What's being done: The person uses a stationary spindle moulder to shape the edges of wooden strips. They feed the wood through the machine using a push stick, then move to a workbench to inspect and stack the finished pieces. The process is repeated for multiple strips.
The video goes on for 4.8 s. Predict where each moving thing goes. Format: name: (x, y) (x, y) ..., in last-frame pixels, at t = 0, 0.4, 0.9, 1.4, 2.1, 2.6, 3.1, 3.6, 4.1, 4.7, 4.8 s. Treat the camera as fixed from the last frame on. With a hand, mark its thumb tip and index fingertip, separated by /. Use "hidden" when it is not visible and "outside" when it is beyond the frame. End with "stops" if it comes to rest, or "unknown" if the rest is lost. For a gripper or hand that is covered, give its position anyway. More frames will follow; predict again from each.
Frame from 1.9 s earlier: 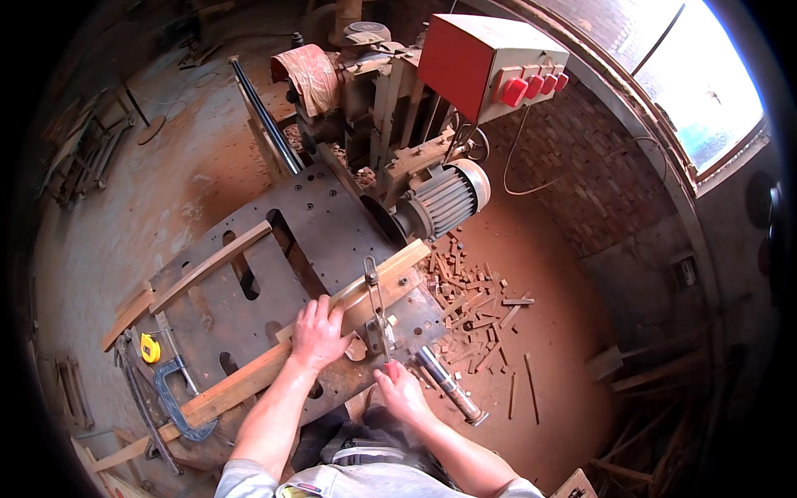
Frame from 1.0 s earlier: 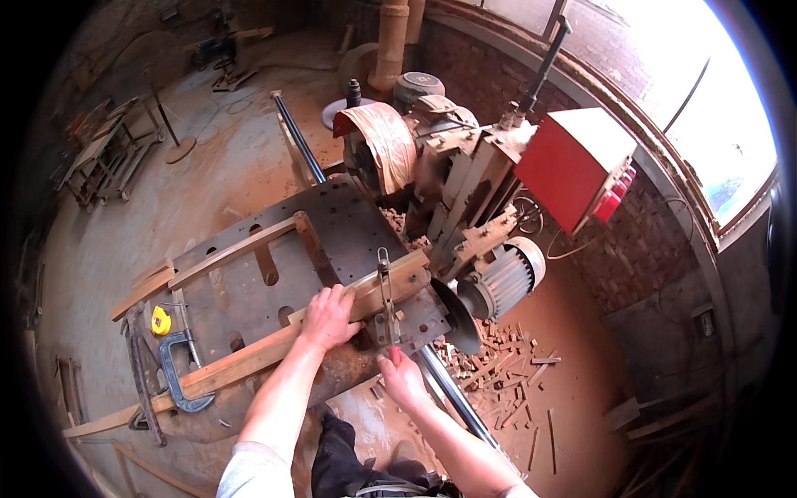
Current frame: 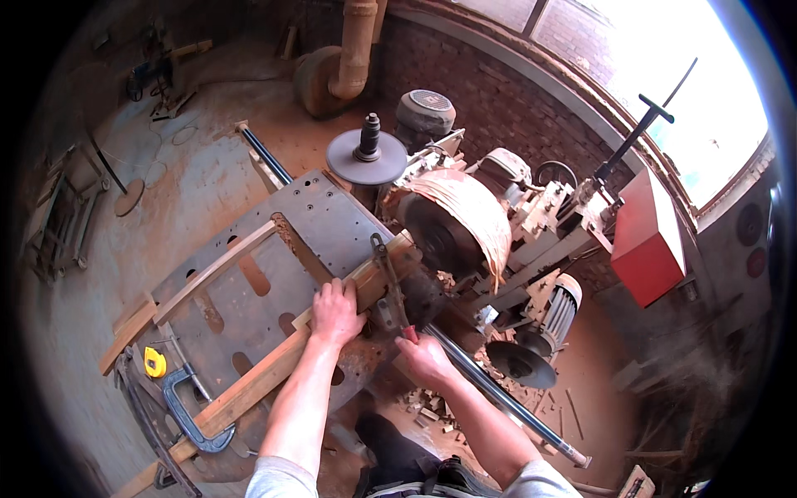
slotted metal sliding table: (280, 289) (256, 261) (241, 235) (219, 207) (228, 214) (219, 231) (207, 227) (215, 226) (242, 257) (325, 397) (346, 415)
red-handled toggle clamp: (395, 293) (350, 266) (323, 238) (295, 205) (278, 181) (283, 190) (285, 192) (289, 190) (330, 232) (454, 362) (471, 378)
pair of curved wooden strips: (356, 278) (323, 248) (300, 223) (275, 195) (251, 157) (173, 257) (180, 322) (164, 364) (158, 395) outside outside
left hand: (363, 316)/(351, 285) (321, 285)/(314, 255) (299, 256)/(291, 229) (274, 216)/(263, 199) (248, 165)/(245, 165) (161, 281)/(164, 270) (166, 350)/(170, 341) (160, 393)/(159, 380) (172, 429)/(168, 410) outside outside
right hand: (399, 342)/(407, 353) (349, 303)/(354, 311) (318, 274)/(325, 280) (288, 235)/(301, 236) (277, 198)/(281, 202) (285, 209)/(290, 216) (286, 210)/(292, 213) (289, 210)/(294, 217) (326, 258)/(329, 271) (456, 391)/(462, 399) (470, 408)/(475, 413)

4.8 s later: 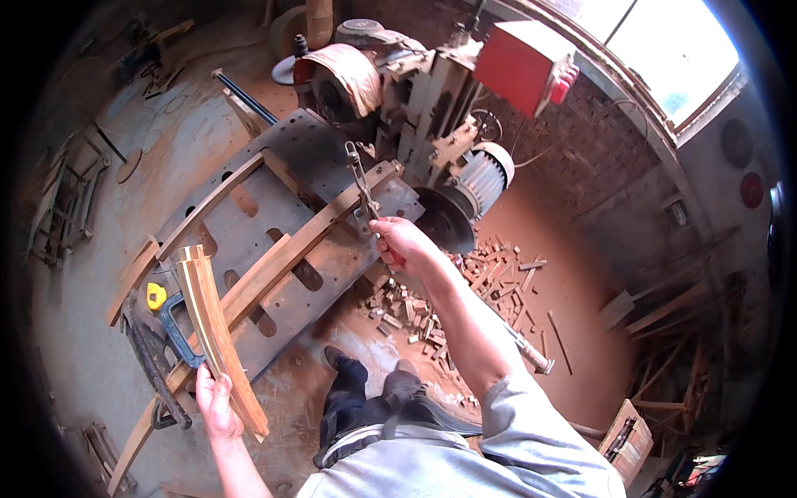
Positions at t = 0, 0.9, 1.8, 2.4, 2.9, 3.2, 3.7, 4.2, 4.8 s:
slotted metal sliding table: (264, 234) (361, 357) stops
red-handled toggle clamp: (367, 195) (514, 362) (514, 362) (514, 362) (514, 362) (514, 362) (509, 353) (513, 358) (508, 350)
pair of curved wooden strips: (215, 346) (469, 373) outside (615, 493) hidden hidden hidden hidden hidden
pale yellow wooden strip: hidden hidden hidden hidden (571, 434) (529, 465) (466, 344) (473, 336) (472, 335)
light brown curved wooden strip: (208, 203) (208, 203) (208, 203) (208, 203) (208, 203) (208, 203) (208, 203) (208, 203) (301, 344)
left hand: (224, 376)/(221, 356) (463, 419)/(463, 393) (568, 374)/(565, 351) (552, 379)/(539, 364) (560, 447)/(552, 425) (465, 466)/(467, 454) (442, 363)/(431, 360) (454, 350)/(453, 343) (287, 369)/(273, 360)
right hand: (369, 225)/(376, 232) (511, 415)/(512, 390) outside (624, 486)/(619, 487) (560, 462)/(556, 451) (556, 454)/(562, 431) (530, 401)/(530, 390) (532, 404)/(532, 381) (524, 399)/(527, 370)

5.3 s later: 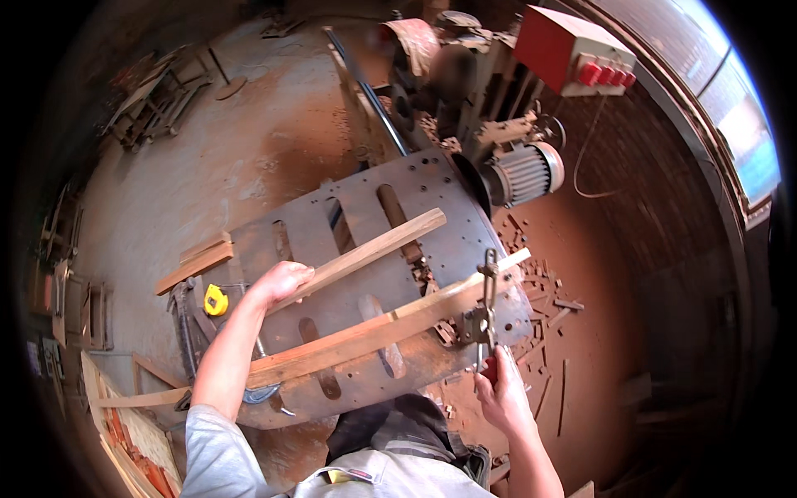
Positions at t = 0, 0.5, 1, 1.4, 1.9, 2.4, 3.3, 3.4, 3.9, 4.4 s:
slotted metal sliding table: (349, 274) (349, 274) (349, 274) (349, 274) (349, 274) (349, 274) (349, 274) (360, 257) (354, 259) (354, 249)
red-handled toggle clamp: (488, 311) (482, 309) (482, 312) (482, 310) (485, 310) (487, 318) (477, 302) (475, 301) (471, 293) (464, 285)
pale yellow wooden strip: (463, 285) (463, 285) (463, 285) (463, 285) (463, 285) (467, 277) (463, 274) (463, 275) (457, 269) (449, 265)
light brown curved wooden strip: (355, 258) (416, 265) (460, 262) (464, 264) (467, 265) (469, 264) (478, 262) (480, 260) (464, 260) (472, 258)
left hand: (312, 271)/(310, 284) (365, 275)/(362, 285) (424, 272)/(425, 269) (429, 285)/(433, 277) (433, 284)/(431, 278) (435, 285)/(433, 278) (441, 316)/(437, 278) (443, 316)/(438, 278) (438, 307)/(432, 272) (435, 300)/(430, 265)
right hand: (477, 377)/(498, 348) (473, 376)/(489, 351) (474, 376)/(492, 347) (474, 376)/(492, 349) (481, 372)/(494, 348) (526, 252)/(527, 241) (466, 352)/(469, 353) (465, 353)/(468, 354) (459, 343)/(460, 346) (455, 336)/(456, 334)

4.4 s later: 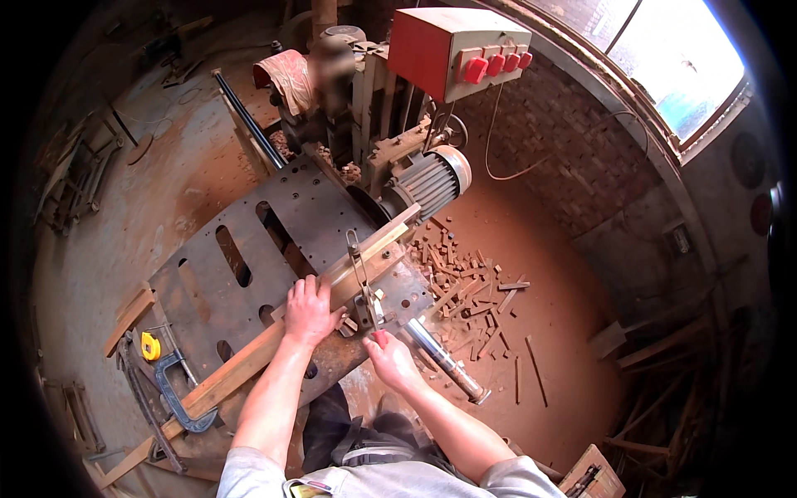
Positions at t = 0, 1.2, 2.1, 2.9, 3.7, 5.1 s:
slotted metal sliding table: (261, 280) (255, 285) (203, 254) (178, 219) (161, 199) (247, 305)
red-handled toggle clamp: (366, 289) (365, 279) (287, 233) (246, 195) (205, 159) (331, 283)
pale yellow wooden strip: (346, 273) (336, 262) (270, 228) (233, 192) (220, 177) (239, 393)
light brown curved wooden strip: (354, 256) (332, 258) (264, 220) (227, 185) (214, 169) (231, 402)
left hand: (342, 310)/(326, 277) (337, 296)/(321, 269) (270, 259)/(256, 231) (231, 218)/(219, 195) (208, 180)/(208, 178) (246, 436)/(236, 405)
right hand: (366, 339)/(372, 339) (368, 324)/(373, 329) (290, 273)/(301, 282) (243, 228)/(253, 238) (203, 183)/(208, 193) (333, 314)/(341, 326)

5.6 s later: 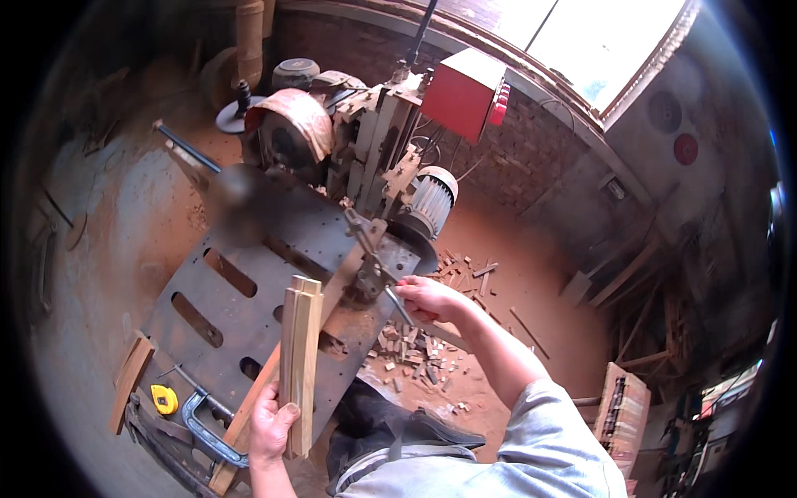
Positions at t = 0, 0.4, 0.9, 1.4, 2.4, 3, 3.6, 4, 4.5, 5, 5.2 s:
slotted metal sliding table: (255, 299) (315, 340) (335, 352) stops
red-handled toggle clamp: (377, 264) (452, 304) hidden hidden (474, 326) (474, 326) (473, 320) (475, 319) (469, 309) (473, 317) (473, 317)
pale yellow wooden strip: (306, 367) (365, 397) (554, 351) (623, 429) hidden hidden hidden hidden hidden hidden hidden
light brown curved wooden strip: (290, 365) (348, 388) (490, 336) (523, 298) (509, 344) (405, 357) (410, 323) (421, 320) (413, 321) (407, 328) (407, 328)
dark claw hammer: (162, 451) (162, 451) (162, 451) (162, 451) (162, 451) (162, 451) (162, 451) (162, 451) (162, 451) (162, 451) outside
left hand: (296, 406)/(290, 383) (359, 436)/(348, 412) (544, 389)/(534, 364) (553, 354)/(546, 340) (573, 362)/(559, 356) (407, 425)/(394, 419) (414, 330)/(410, 327) (412, 342)/(412, 340) (412, 358)/(409, 349) outside outside
right hand: (395, 288)/(398, 293) (475, 328)/(480, 335) (560, 381)/(562, 350) (627, 425)/(622, 430) (570, 421)/(576, 387) (546, 360)/(545, 329) (504, 360)/(504, 335) (494, 359)/(495, 340) (493, 345)/(489, 339) (501, 338)/(501, 309) (442, 402)/(427, 377)

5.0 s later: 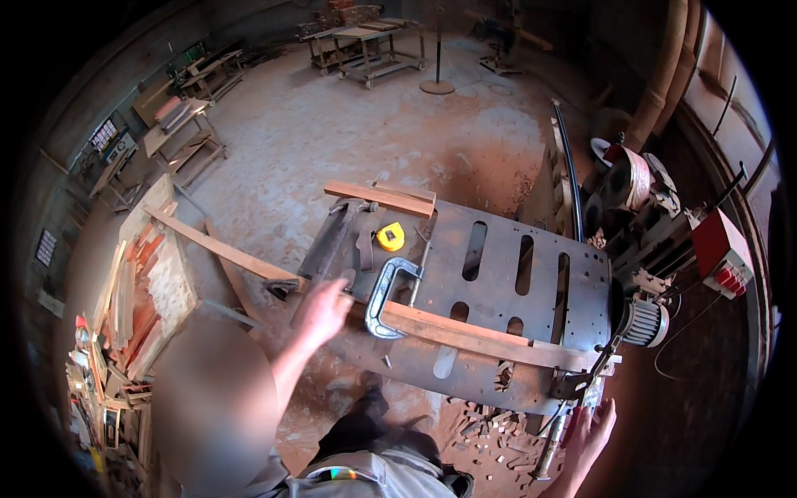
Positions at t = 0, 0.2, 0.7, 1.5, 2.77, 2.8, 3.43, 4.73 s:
dark claw hammer: (330, 255) (330, 252) (293, 244) (201, 462) hidden hidden hidden (184, 497)
yellow tape measure: (390, 237) (390, 237) (390, 237) (390, 237) (390, 237) (390, 237) (309, 241) (199, 456)
small flat dark block: (365, 251) (365, 251) (372, 247) hidden (210, 320) (213, 327) (190, 363) (194, 465)
left hand: (351, 304)/(345, 284) (326, 306)/(311, 288) (297, 323)/(291, 315) (223, 461)/(229, 467) (216, 335)/(222, 330) (215, 339)/(220, 335) (197, 371)/(203, 369) (197, 460)/(198, 459)
right hand: (584, 410)/(608, 396) (527, 367)/(545, 344) (378, 261)/(398, 252) (407, 241)/(406, 235) (231, 342)/(229, 324) (248, 328)/(250, 310) (309, 262)/(311, 240) (364, 237)/(367, 238)

